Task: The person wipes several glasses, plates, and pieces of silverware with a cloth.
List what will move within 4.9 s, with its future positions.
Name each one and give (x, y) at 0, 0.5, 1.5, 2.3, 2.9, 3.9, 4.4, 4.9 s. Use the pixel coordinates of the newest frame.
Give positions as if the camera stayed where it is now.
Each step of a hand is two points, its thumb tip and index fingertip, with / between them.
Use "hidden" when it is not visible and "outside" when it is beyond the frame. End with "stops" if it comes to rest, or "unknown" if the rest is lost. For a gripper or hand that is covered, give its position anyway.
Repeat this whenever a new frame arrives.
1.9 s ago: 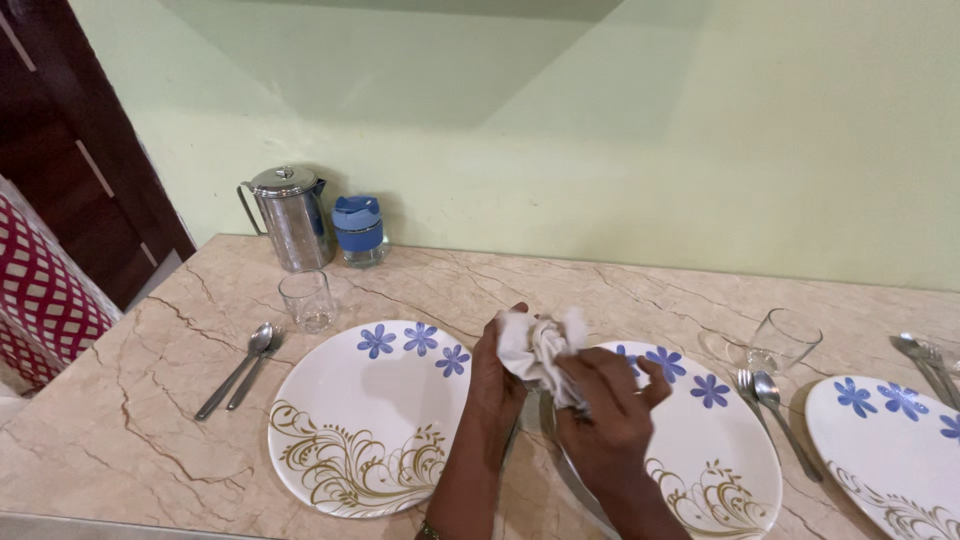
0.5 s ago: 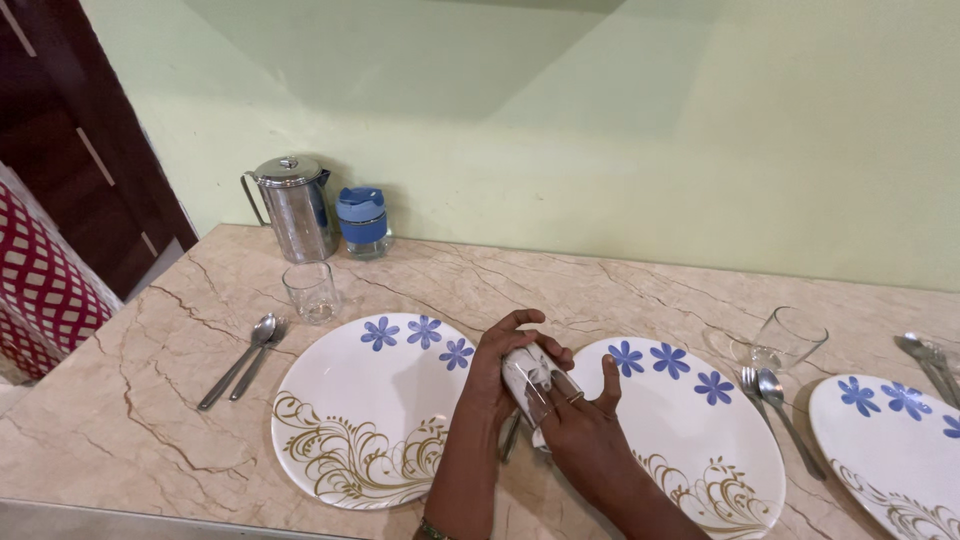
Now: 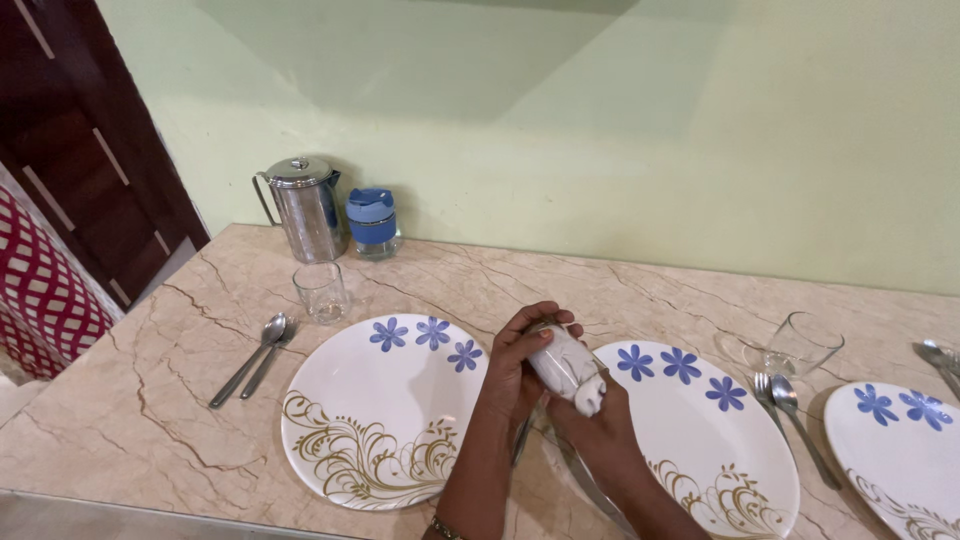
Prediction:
white cloth: (571, 374) (575, 388) (591, 329) (553, 313) (551, 322) (544, 311) (555, 322) (565, 330)
clear drinking glass: (562, 364) (563, 360) (554, 362) (532, 345) (530, 350) (531, 349) (535, 349) (542, 359)
left hand: (551, 333)/(555, 308) (541, 321)/(546, 308) (524, 317)/(527, 304) (485, 309)/(526, 301) (491, 312)/(518, 303) (512, 311)/(534, 311) (507, 310)/(538, 306) (510, 312)/(529, 323)
right hand: (555, 399)/(574, 370) (566, 415)/(576, 386) (579, 338)/(596, 349) (570, 316)/(560, 318) (557, 326)/(553, 332) (553, 335)/(555, 325) (566, 321)/(557, 345) (566, 337)/(575, 323)

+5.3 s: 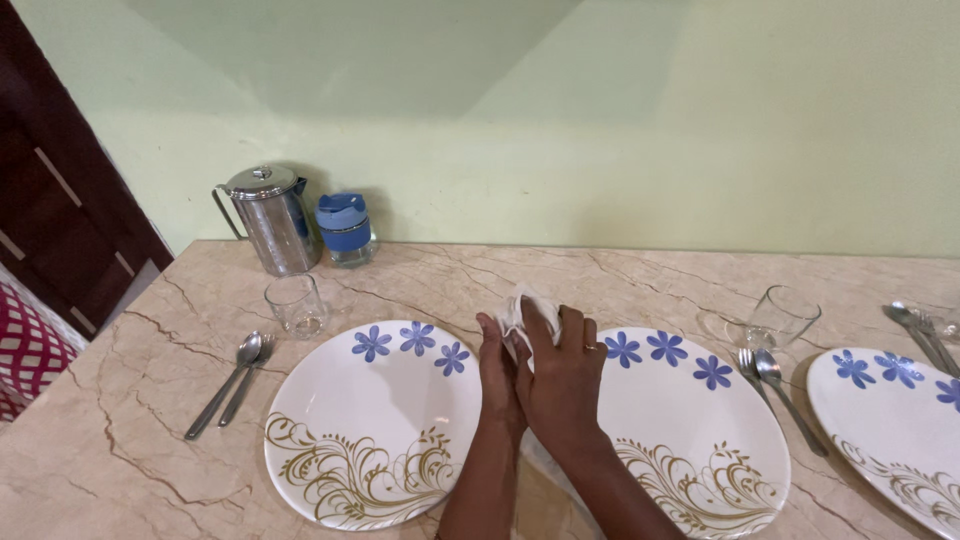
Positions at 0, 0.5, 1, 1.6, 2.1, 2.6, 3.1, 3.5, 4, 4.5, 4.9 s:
white cloth: (528, 318) (515, 313) (557, 347) (527, 328) (559, 334) (583, 349) (607, 339) (601, 330) (596, 328) (752, 239) (791, 306)
clear drinking glass: (520, 354) (508, 349) (529, 356) (530, 355) (532, 354) (516, 341) (556, 305) stops
left hand: (475, 318)/(522, 312) (481, 314)/(512, 309) (494, 310)/(518, 309) (501, 313)/(527, 313) (493, 324)/(535, 316) (442, 324)/(499, 307) (459, 316)/(497, 306) (447, 325)/(467, 323) (452, 321)/(470, 321) (453, 323)/(470, 321) (462, 319)/(483, 320)
right hand: (522, 342)/(530, 301) (531, 342)/(535, 310) (563, 328)/(543, 335) (530, 343)/(546, 305) (568, 315)/(572, 291) (584, 339)/(565, 317) (588, 301)/(595, 311) (586, 294)/(600, 286) (579, 304)/(602, 309) (733, 267)/(743, 240) (774, 333)/(783, 297)

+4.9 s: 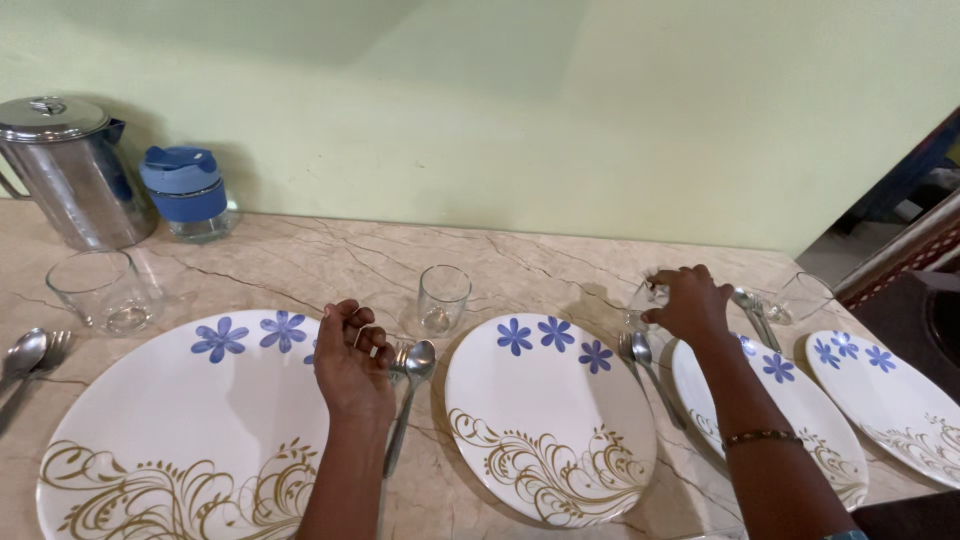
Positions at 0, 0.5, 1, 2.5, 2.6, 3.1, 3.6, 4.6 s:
white cloth: (660, 294) (674, 290) (456, 420) (375, 374) (378, 357) (418, 352) (455, 417) (450, 384)
clear drinking glass: (650, 305) (634, 281) (415, 382) hidden hidden (390, 388) (411, 397) (415, 382)
left hand: (325, 308)/(353, 310) (389, 299)/(407, 304) (394, 327)/(416, 312) (359, 309)/(405, 317) (367, 325)/(402, 318) (368, 312)/(405, 325) (346, 319)/(403, 319) (362, 322)/(411, 321)
right hand: (644, 319)/(654, 286) (636, 286)/(658, 277) (451, 410)/(448, 381) (360, 448)/(375, 370) (355, 425)/(362, 357) (412, 366)/(436, 332) (453, 346)/(432, 359) (442, 340)/(446, 327)

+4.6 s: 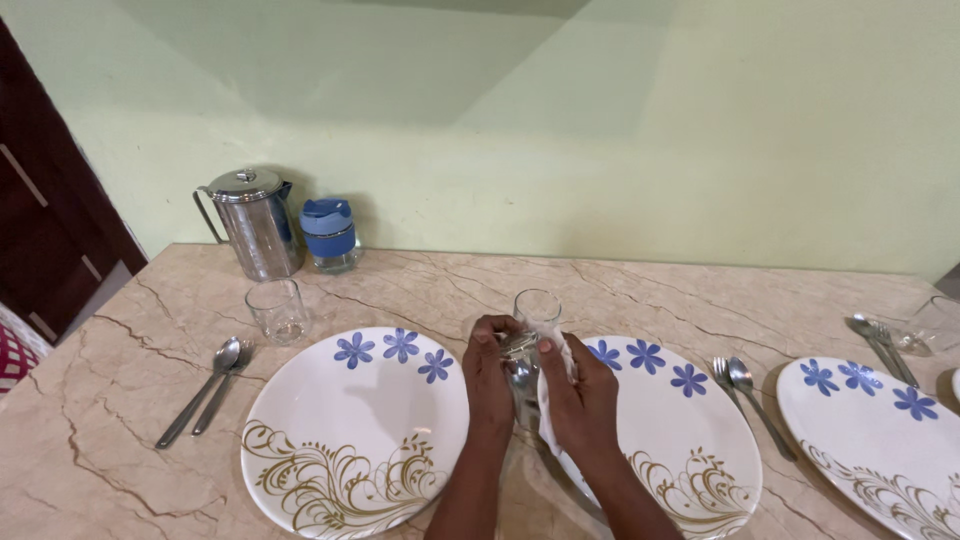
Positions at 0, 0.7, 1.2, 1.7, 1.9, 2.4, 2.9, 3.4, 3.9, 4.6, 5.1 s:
white cloth: (550, 382) (542, 339) (537, 367) (580, 367) (581, 349) (538, 337) (504, 348) (597, 387) (564, 409) (573, 476) (560, 467)
clear drinking glass: (523, 375) (516, 363) (517, 365) (542, 375) (540, 355) (524, 353) (526, 361) (529, 369) (518, 392) (570, 443) (566, 444)
left hand: (477, 327)/(514, 329) (472, 328)/(519, 330) (490, 323)/(520, 327) (488, 318)/(527, 330) (489, 326)/(530, 339) (500, 327)/(529, 324) (491, 332)/(508, 325) (464, 327)/(510, 319) (473, 366)/(518, 366) (547, 391)/(559, 383) (553, 400)/(565, 390)
right hand: (544, 343)/(545, 334) (542, 311)/(539, 303) (542, 343)/(548, 305) (572, 352)/(563, 340) (569, 347)/(594, 313) (537, 349)/(577, 288) (512, 369)/(520, 333) (624, 362)/(641, 346) (544, 462)/(563, 421) (588, 476)/(583, 459) (547, 502)/(562, 451)

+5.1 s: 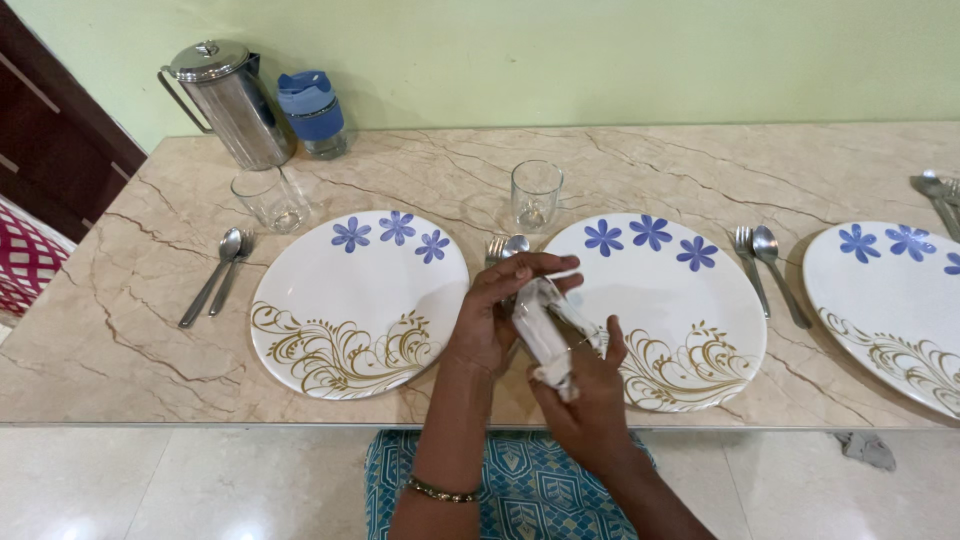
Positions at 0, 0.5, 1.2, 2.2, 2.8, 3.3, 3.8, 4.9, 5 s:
white cloth: (546, 342) (521, 336) (529, 333) (544, 357) (562, 321) (558, 323) (561, 322) (552, 280) (566, 290)
clear drinking glass: (550, 320) (540, 317) (540, 315) (534, 313) (555, 278) (557, 296) (554, 287) (523, 287) (533, 296)
left hand: (537, 276)/(552, 267) (515, 263)/(537, 270) (521, 266)/(532, 258) (509, 277)/(531, 266) (514, 271)/(535, 226) (534, 288)/(535, 237) (520, 287)/(551, 243) (482, 265)/(529, 253) (489, 262)/(533, 255)
right hand: (533, 374)/(549, 327) (521, 378)/(535, 322) (539, 368)/(542, 312) (532, 370)/(542, 354) (547, 335)/(561, 316) (538, 341)/(542, 301) (538, 334)/(553, 301) (573, 284)/(572, 258) (579, 279)/(564, 273)

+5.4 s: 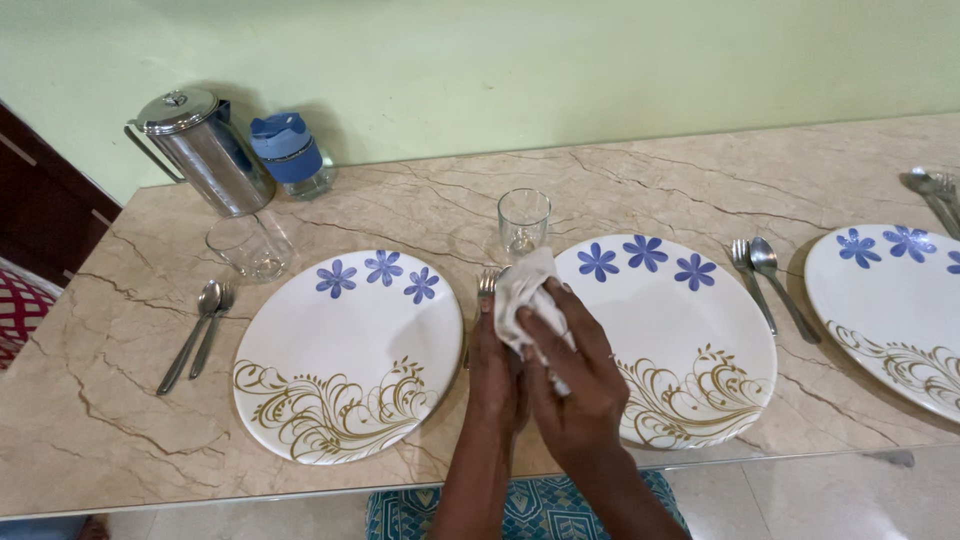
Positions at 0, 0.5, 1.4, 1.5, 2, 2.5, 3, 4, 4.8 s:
white cloth: (525, 300) (497, 316) (518, 305) (525, 307) (517, 306) (559, 312) (555, 309) (558, 326) (505, 317)
left hand: (484, 308)/(520, 290) (479, 298)/(525, 282) (470, 340)/(520, 287) (479, 343)/(520, 286) (500, 321)/(515, 296) (481, 324)/(507, 287) (480, 336)/(519, 289) (494, 328)/(523, 300) (504, 318)/(521, 305)
right hand: (533, 344)/(526, 307) (496, 383)/(486, 357) (518, 364)/(515, 327) (525, 359)/(530, 320) (521, 379)/(518, 338) (561, 353)/(573, 309) (569, 335)/(569, 297) (554, 355)/(569, 311) (517, 368)/(506, 333)

